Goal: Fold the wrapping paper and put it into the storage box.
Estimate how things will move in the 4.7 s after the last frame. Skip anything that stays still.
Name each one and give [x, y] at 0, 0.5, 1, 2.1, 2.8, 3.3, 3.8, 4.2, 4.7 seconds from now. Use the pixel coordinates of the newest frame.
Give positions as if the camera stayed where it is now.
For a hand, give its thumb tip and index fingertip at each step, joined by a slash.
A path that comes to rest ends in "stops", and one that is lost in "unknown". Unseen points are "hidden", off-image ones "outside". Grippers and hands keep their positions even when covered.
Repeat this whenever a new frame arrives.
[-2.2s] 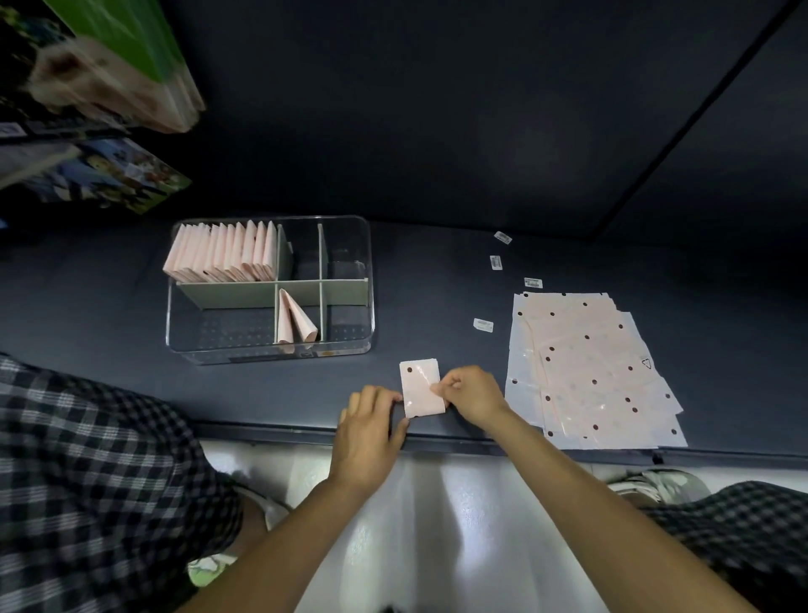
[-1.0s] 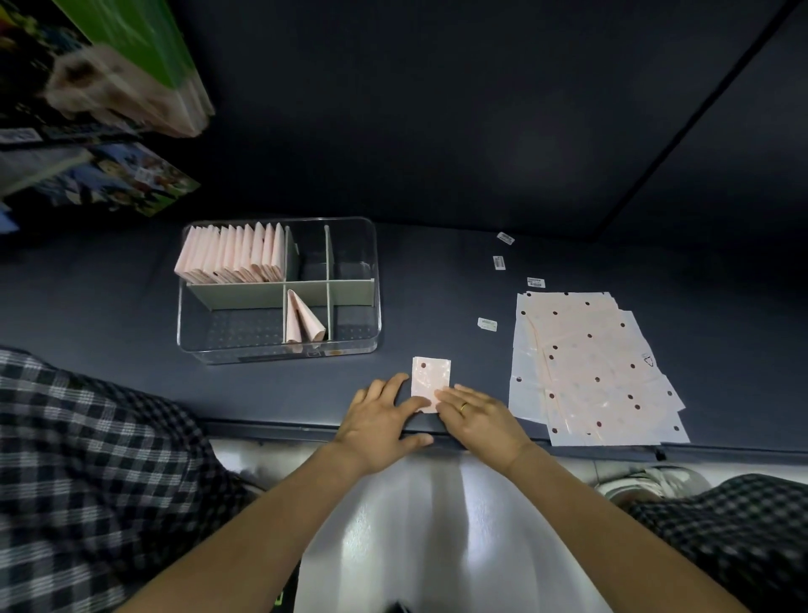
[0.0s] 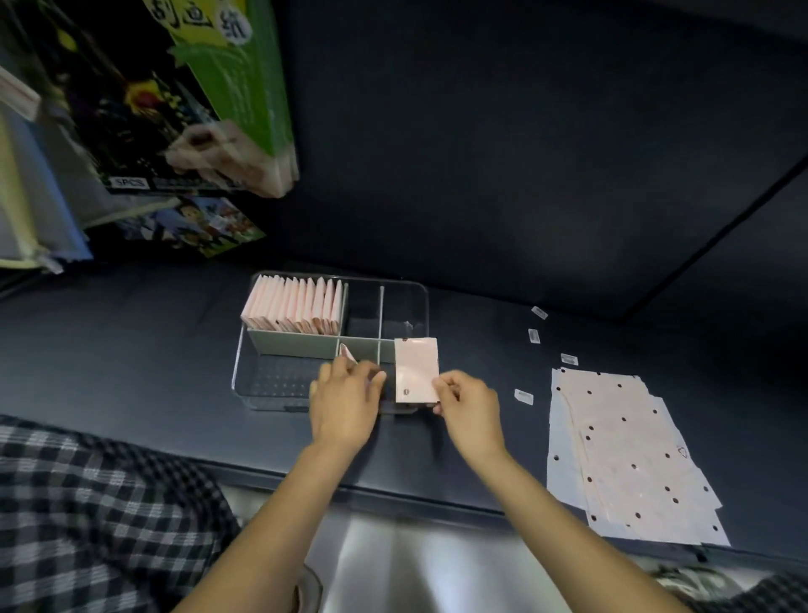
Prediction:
pink dotted wrapping paper: [417, 370] [358, 357] [351, 368] [366, 371] stops
pink dotted wrapping paper: [631, 456] [631, 456] [631, 456] [630, 455] [550, 460] [517, 477] [503, 472] stops
left hand: [378, 370]/[374, 370] [339, 391]/[339, 383] [340, 377]/[343, 368] [451, 495]/[455, 462] [498, 514]/[506, 458] [464, 470]/[470, 474] [486, 554]/[490, 502] [477, 555]/[500, 493] [488, 513]/[491, 468]
right hand: [439, 381]/[431, 393] [379, 354]/[380, 362] [358, 372]/[358, 389] [622, 499]/[624, 485] [512, 488]/[509, 484] [545, 507]/[556, 504] [545, 467]/[554, 474] [538, 480]/[555, 480] [539, 522]/[527, 482]

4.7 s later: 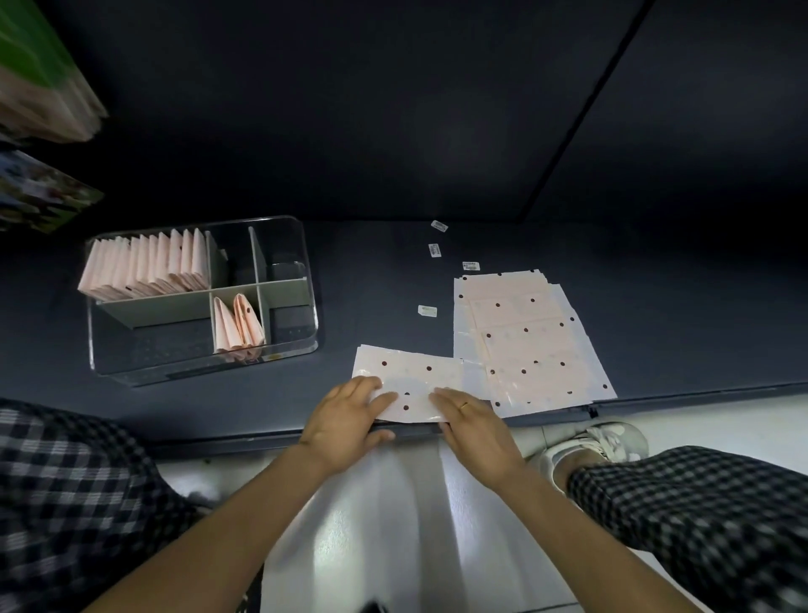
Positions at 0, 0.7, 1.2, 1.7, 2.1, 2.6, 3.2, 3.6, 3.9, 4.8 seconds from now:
pink dotted wrapping paper: [408, 384] [420, 365] [418, 363] [407, 363] [385, 369] [382, 368] [375, 369] [379, 370] [380, 371] [372, 374]
left hand: [396, 426]/[397, 384] [405, 386]/[400, 345] [419, 412]/[413, 361] [419, 410]/[414, 359] [388, 404]/[396, 393] [373, 391]/[366, 378] [405, 438]/[396, 381] [404, 435]/[400, 380] [405, 432]/[404, 380] [357, 357]/[360, 360]
right hand: [446, 421]/[433, 388] [453, 364]/[460, 358] [408, 378]/[402, 344] [472, 414]/[454, 384] [396, 404]/[393, 398] [392, 374]/[405, 385] [384, 361]/[377, 357] [401, 342]/[389, 338] [416, 374]/[407, 372] [388, 353]/[386, 351]

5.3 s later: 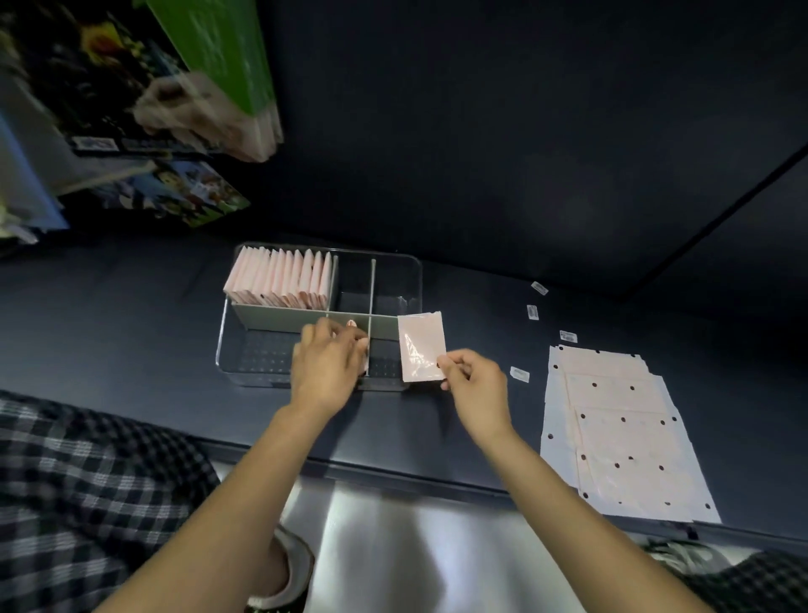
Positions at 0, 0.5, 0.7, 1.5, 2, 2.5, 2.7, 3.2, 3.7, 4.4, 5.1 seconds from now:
pink dotted wrapping paper: [422, 346] [392, 329] [370, 335] [348, 349] [358, 347] stops
pink dotted wrapping paper: [625, 434] [625, 434] [625, 434] [625, 434] [620, 430] [612, 425] [512, 434] [474, 430] [462, 421] [459, 423] [473, 426]
left hand: [360, 337]/[358, 333] [362, 337]/[353, 339] [349, 347]/[340, 340] [345, 347]/[345, 346] [450, 440]/[450, 420] [459, 469]/[467, 437] [470, 480]/[479, 421] [430, 426]/[439, 422] [460, 483]/[461, 434] [445, 482]/[446, 449] [447, 438]/[446, 397]
right hand: [444, 357]/[437, 364] [410, 338]/[406, 349] [387, 337]/[385, 349] [386, 353]/[375, 357] [585, 478]/[604, 455] [559, 446]/[557, 453] [484, 456]/[482, 464] [524, 456]/[521, 440] [505, 430]/[513, 438] [518, 484]/[494, 445] [512, 419]/[512, 422]

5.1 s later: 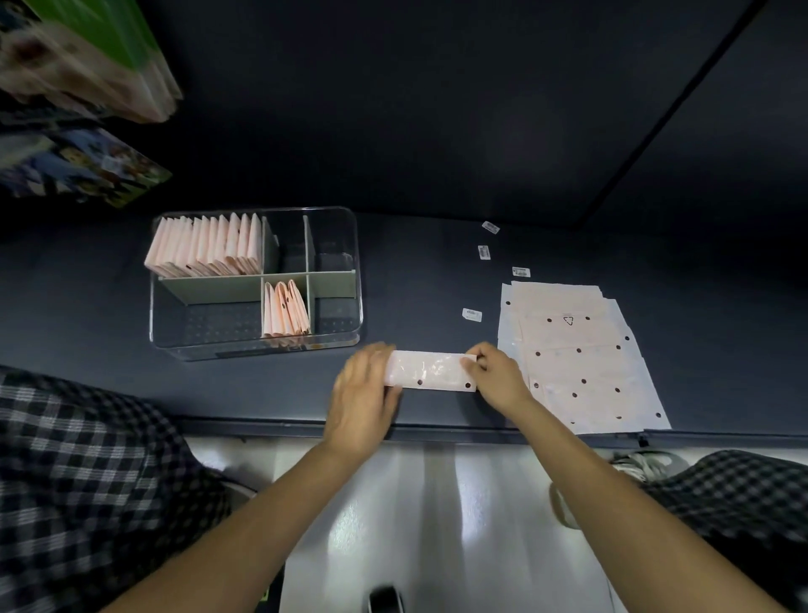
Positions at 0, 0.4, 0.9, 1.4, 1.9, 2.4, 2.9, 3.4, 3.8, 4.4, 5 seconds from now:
pink dotted wrapping paper: [425, 370] [422, 370] [422, 370] [421, 371] [422, 374] [424, 373] [426, 372] [422, 379] [421, 372] [357, 352] [342, 331]
left hand: [396, 384]/[391, 345] [419, 418]/[416, 363] [420, 422]/[425, 369] [421, 415]/[422, 368] [399, 399]/[408, 392] [407, 377]/[396, 379] [432, 441]/[433, 382] [434, 424]/[430, 376] [418, 379]/[413, 381] [325, 318]/[318, 281] [298, 345]/[305, 311]
right hand: [464, 358]/[466, 362] [468, 356]/[472, 355] [449, 385]/[449, 350] [479, 397]/[468, 386] [405, 428]/[406, 398] [431, 381]/[443, 396] [440, 368]/[444, 373] [430, 349]/[421, 342] [430, 354]/[422, 342] [368, 352]/[379, 369] [349, 330]/[352, 349]

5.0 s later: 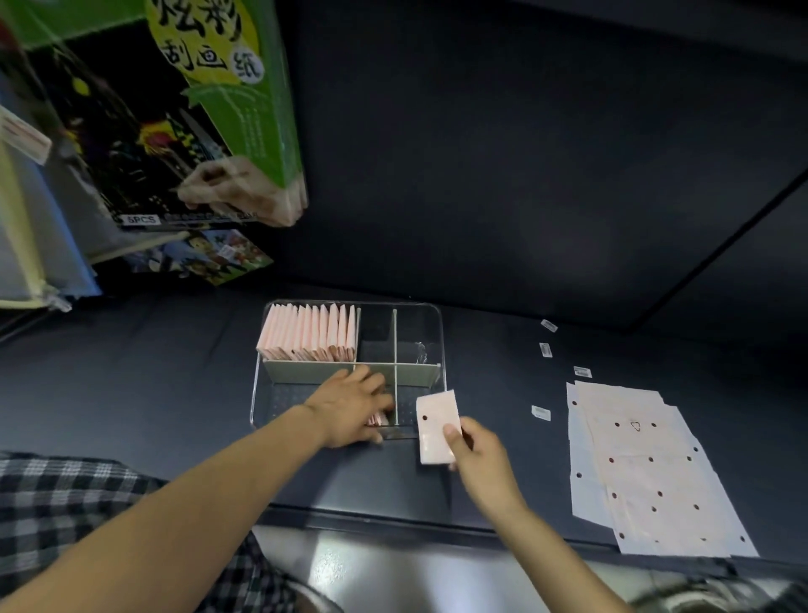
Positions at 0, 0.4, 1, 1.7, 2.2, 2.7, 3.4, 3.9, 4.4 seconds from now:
pink dotted wrapping paper: [438, 427] [392, 387] [379, 408] [386, 396] stops
pink dotted wrapping paper: [653, 469] [653, 469] [653, 469] [648, 470] [649, 468] [546, 491] [513, 475] stops
left hand: [387, 436]/[390, 400] [372, 430]/[374, 406] [379, 416]/[388, 381] [503, 494]/[500, 468] [517, 518]/[523, 479] [507, 502]/[500, 509] [512, 535]/[510, 481] [502, 560]/[515, 500] [484, 530]/[475, 491]
right hand: [445, 427]/[445, 446] [399, 381]/[396, 379] [389, 395]/[389, 405] [623, 524]/[647, 499] [607, 483]/[601, 489] [543, 478]/[540, 488] [559, 483]/[561, 481] [535, 525]/[533, 521] [568, 546]/[560, 523]

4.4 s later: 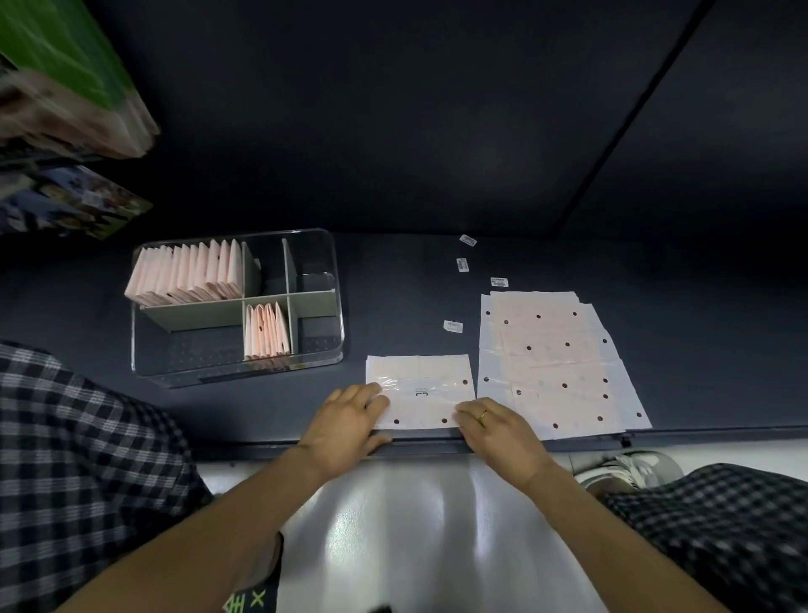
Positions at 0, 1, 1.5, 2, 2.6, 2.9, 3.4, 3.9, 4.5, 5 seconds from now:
pink dotted wrapping paper: [420, 392] [419, 365] [411, 364] [418, 366] [410, 375] [415, 378] [416, 376] [412, 376] [413, 379] [366, 383]
left hand: [387, 440]/[381, 407] [425, 397]/[414, 355] [423, 419]/[416, 367] [422, 417]/[421, 368] [403, 431]/[408, 408] [398, 404]/[399, 396] [412, 404]/[405, 374] [428, 449]/[433, 394] [421, 387]/[394, 365] [369, 372]/[373, 354]
right hand: [472, 444]/[463, 424] [456, 351]/[456, 357] [436, 366]/[425, 347] [456, 388]/[456, 358] [416, 421]/[414, 420] [419, 410]/[425, 404] [424, 393]/[434, 395] [425, 366]/[420, 360] [426, 353]/[417, 343] [393, 382]/[390, 382]

